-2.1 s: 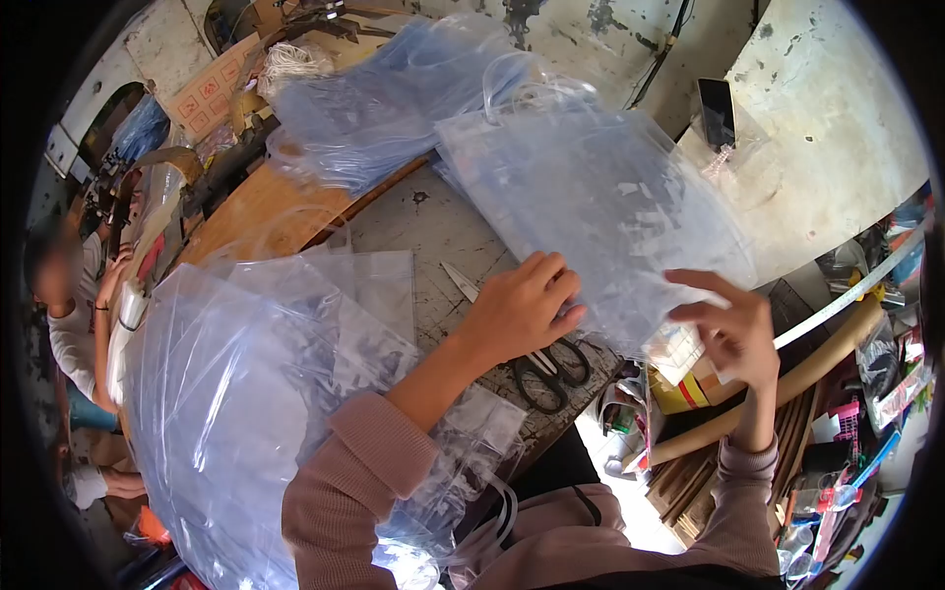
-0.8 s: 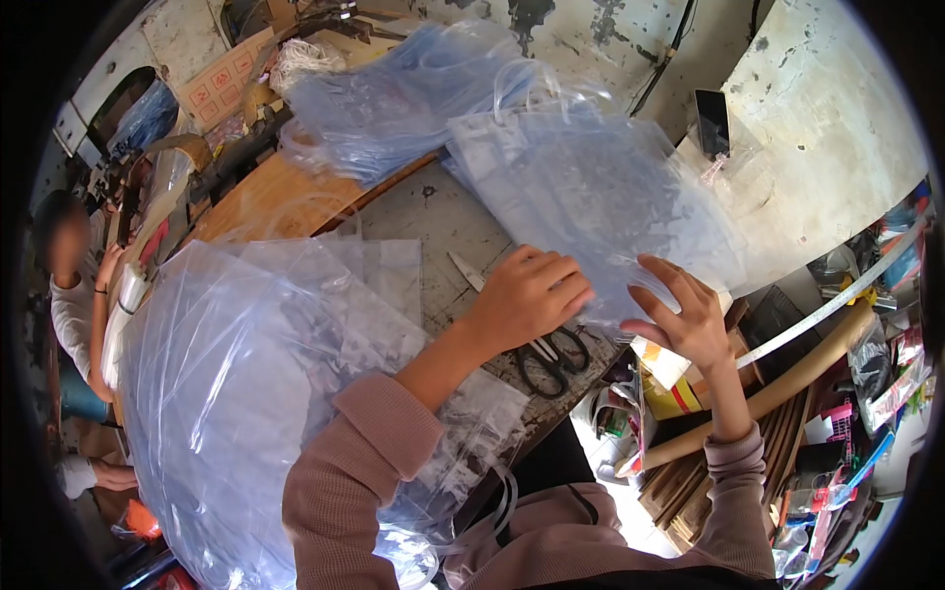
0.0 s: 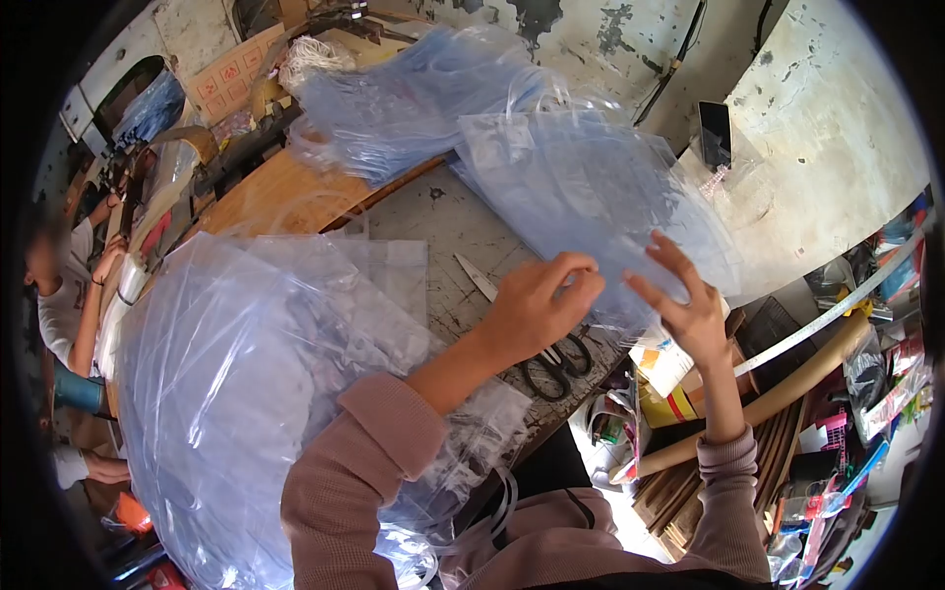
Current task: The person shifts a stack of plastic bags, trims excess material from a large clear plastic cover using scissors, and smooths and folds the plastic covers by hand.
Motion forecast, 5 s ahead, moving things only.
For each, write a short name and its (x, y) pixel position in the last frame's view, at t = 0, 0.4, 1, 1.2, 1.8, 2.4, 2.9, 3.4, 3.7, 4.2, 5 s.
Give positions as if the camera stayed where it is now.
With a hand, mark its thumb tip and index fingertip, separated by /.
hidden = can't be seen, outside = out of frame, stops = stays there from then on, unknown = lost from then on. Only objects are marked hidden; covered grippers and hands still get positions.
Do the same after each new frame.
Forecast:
left hand: (590, 299)/(590, 290) (599, 327)/(607, 309) (593, 317)/(595, 295) (598, 316)/(603, 293) (601, 330)/(614, 319) (593, 333)/(609, 321) (595, 326)/(610, 310) (593, 320)/(606, 304) (592, 323)/(597, 313) (587, 319)/(608, 299) (586, 315)/(585, 314)
right hand: (653, 291)/(626, 277) (656, 315)/(658, 291) (675, 305)/(675, 255) (658, 331)/(660, 301) (666, 318)/(669, 288) (668, 319)/(679, 255) (651, 333)/(659, 288) (668, 305)/(688, 250) (660, 324)/(667, 269) (657, 306)/(670, 266) (660, 296)/(657, 279)

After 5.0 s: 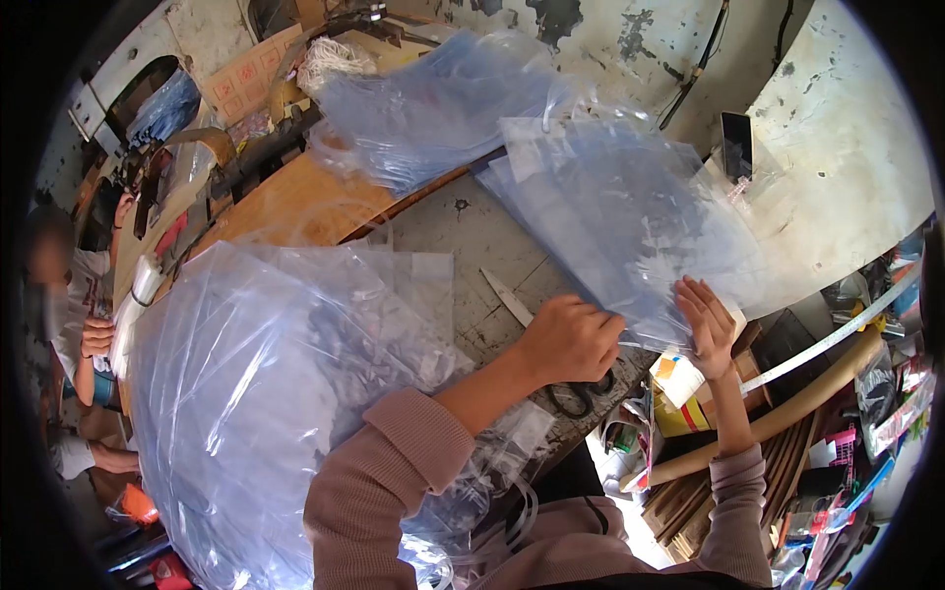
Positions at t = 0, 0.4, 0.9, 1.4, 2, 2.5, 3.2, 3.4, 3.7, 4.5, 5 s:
stack of clear plastic bags: (632, 224) (694, 129) (754, 97) (667, 173) (662, 184) (644, 196) (661, 210) (671, 211) (649, 207) (620, 256) (625, 177)
left hand: (610, 334)/(609, 333) (611, 326)/(624, 302) (600, 174)/(525, 127) (555, 168)/(486, 124) (517, 201)/(510, 145) (507, 214)/(504, 171) (536, 165)/(486, 123) (548, 162)/(503, 120) (537, 193)/(518, 177) (536, 204)/(515, 219) (528, 135)/(480, 104)
right hand: (682, 314)/(681, 298) (805, 189)/(818, 154) unknown

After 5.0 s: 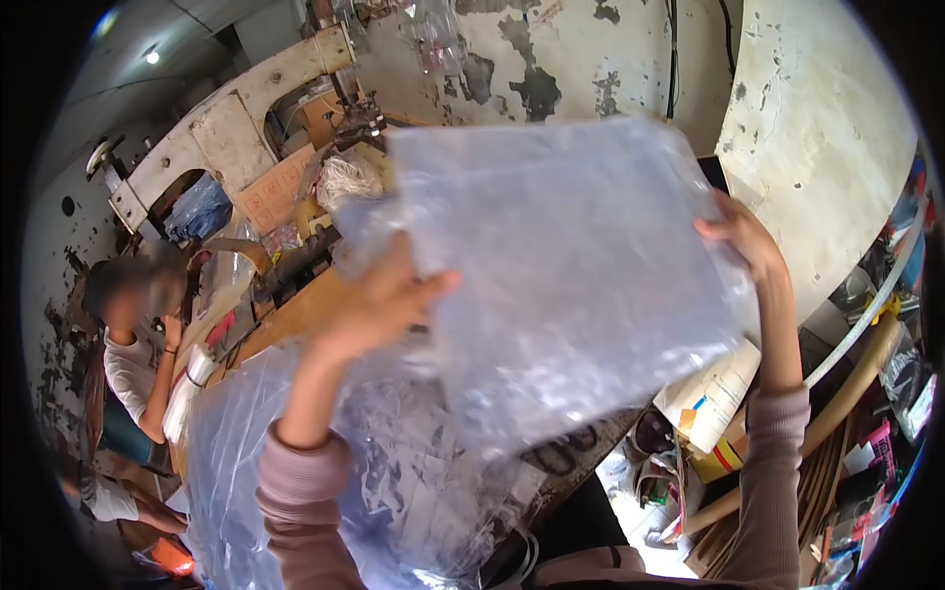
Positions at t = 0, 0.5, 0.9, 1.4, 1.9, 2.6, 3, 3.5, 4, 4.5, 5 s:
stack of clear plastic bags: (569, 273) (431, 207) (430, 208) (439, 231) stops
clear plastic bag: hidden hidden hidden hidden (346, 502) (346, 502) (349, 533) (360, 510) (331, 531) (351, 522) (362, 526)
left hand: (464, 274)/(442, 244) (356, 218)/(349, 231) (369, 224)/(365, 237) (349, 227)/(326, 224) outside/(373, 575) outside/(371, 576) outside (436, 579)/(404, 565) outside/(349, 586) (437, 564)/(406, 553) (439, 571)/(413, 560)
right hand: (691, 223)/(695, 190) (484, 161)/(495, 155) (487, 160)/(496, 155) (576, 345)/(544, 315) (531, 514)/(520, 480) (486, 532)/(471, 493) (494, 554)/(476, 508) (462, 541)/(465, 543) (511, 574)/(481, 570) (434, 577)/(442, 557) (427, 559)/(437, 557)

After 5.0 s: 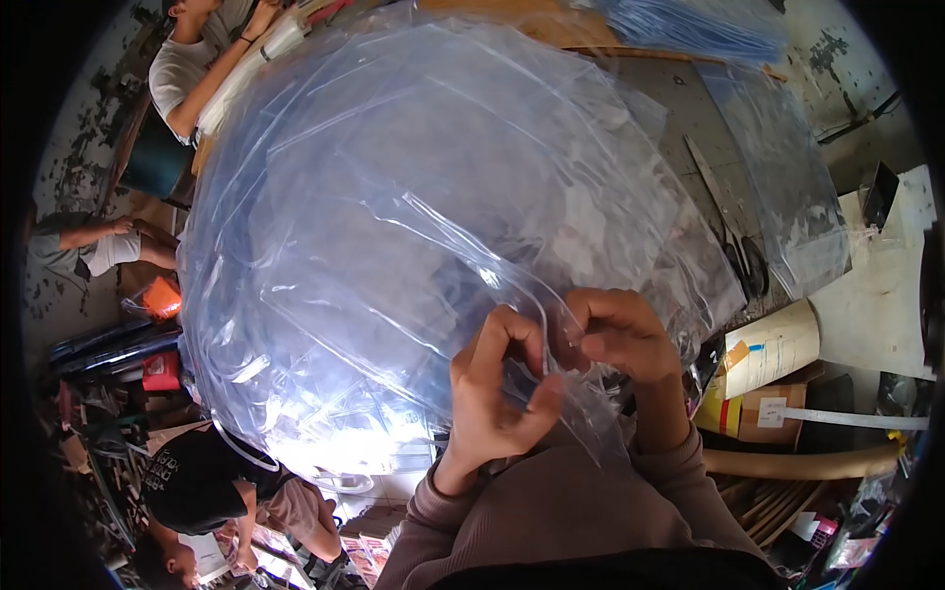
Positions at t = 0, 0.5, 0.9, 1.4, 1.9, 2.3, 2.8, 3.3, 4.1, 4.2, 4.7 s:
clear plastic bag: (465, 258) (466, 254) (450, 275) (442, 298) (430, 300) (433, 302) (428, 301) (433, 300) (443, 339) stops
left hand: (555, 371)/(533, 341) (524, 366)/(517, 352) (510, 369)/(481, 379) (444, 385)/(442, 380) (442, 384)/(448, 378) (433, 374)/(428, 367) (460, 388)/(446, 365) (435, 393)/(441, 374) (513, 477)/(527, 480) (520, 474)/(532, 477) (529, 472)/(530, 483)
right hand: (577, 346)/(582, 348) (610, 306)/(614, 315) (555, 387)/(579, 370) (544, 364)/(563, 353) (549, 362)/(564, 356) (548, 363)/(568, 354) (544, 363)/(564, 354) (543, 365)/(563, 355) (541, 360)/(563, 357) (541, 360)/(562, 357) (535, 360)/(551, 355)

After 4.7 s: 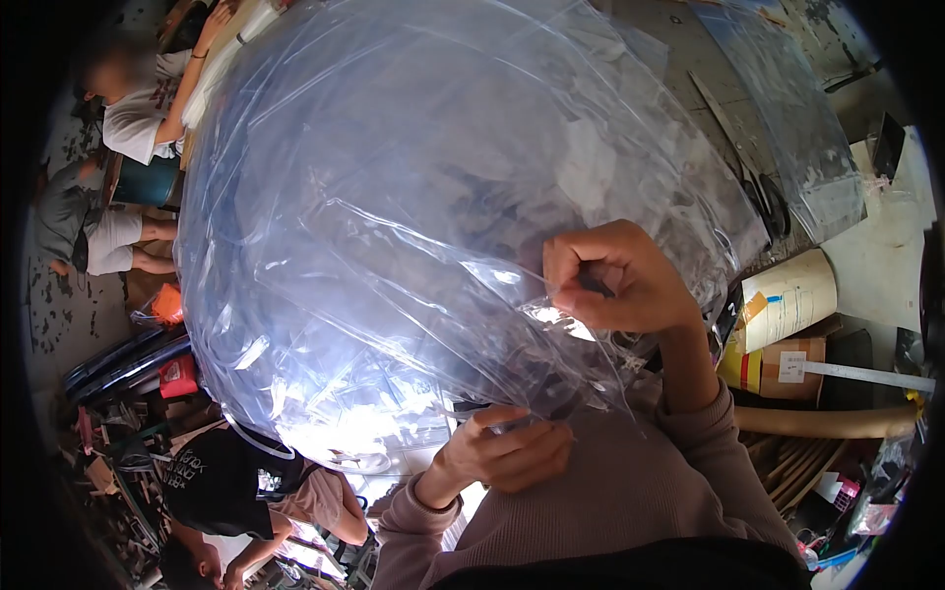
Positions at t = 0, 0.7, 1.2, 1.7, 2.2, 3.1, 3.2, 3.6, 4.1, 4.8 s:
clear plastic cover with handles: hidden hidden hidden hidden (467, 155) (467, 155) (455, 169) (463, 168) (457, 191) (475, 164)
left hand: (554, 437)/(556, 449) (556, 442)/(561, 445) (557, 447)/(572, 443) (529, 451)/(525, 461) (263, 521)/(266, 557) (568, 294)/(583, 221) (570, 300)/(588, 229) (584, 467)/(622, 414) (595, 266)/(637, 208) (618, 269)/(624, 253)
right hand: (553, 309)/(570, 303) (555, 307)/(572, 300) (554, 304)/(571, 297) (429, 316)/(458, 302) (184, 589)/(176, 567) (601, 310)/(611, 257) (594, 307)/(588, 260) (634, 236)/(646, 170) (611, 253)/(613, 197) (634, 282)/(631, 266)

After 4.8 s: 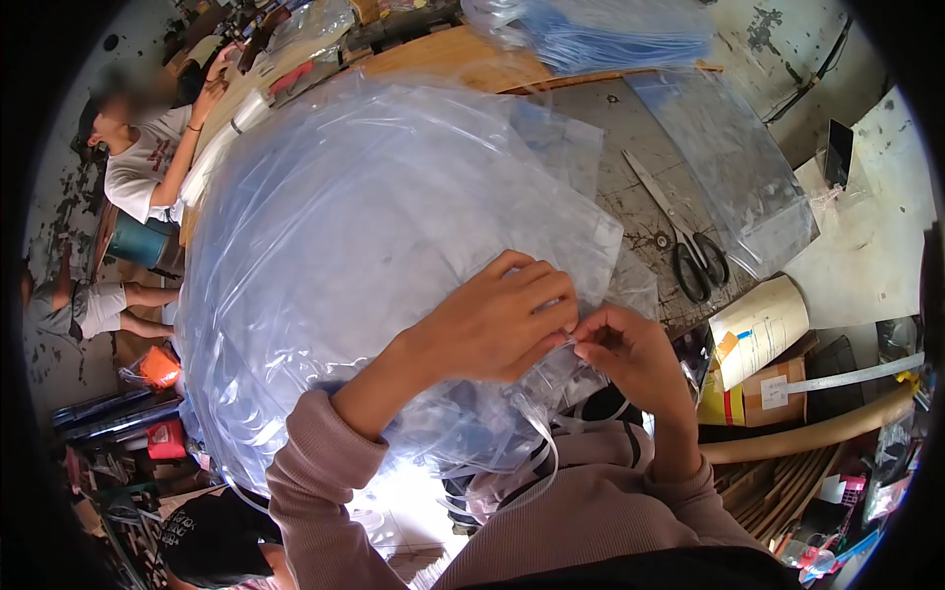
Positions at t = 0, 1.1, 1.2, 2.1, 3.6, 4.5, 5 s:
clear plastic cover with handles: (436, 273) (436, 259) (430, 260) (441, 274) (440, 268) (448, 257) (452, 264)
black-handled scissors: (684, 233) (703, 248) (712, 261) (611, 388) (611, 373) (602, 363) (598, 371)
left hand: (558, 344)/(560, 331) (559, 349)/(575, 350) (563, 348)/(576, 350) (569, 347)/(564, 303) (569, 367)/(581, 249) (566, 368)/(536, 357) (543, 380)/(544, 381)
right hand: (576, 352)/(573, 339) (714, 280)/(720, 244) (722, 292)/(732, 253) (610, 459)/(611, 423) (644, 424)/(614, 406) (632, 433)/(603, 404) (612, 438)/(602, 403)

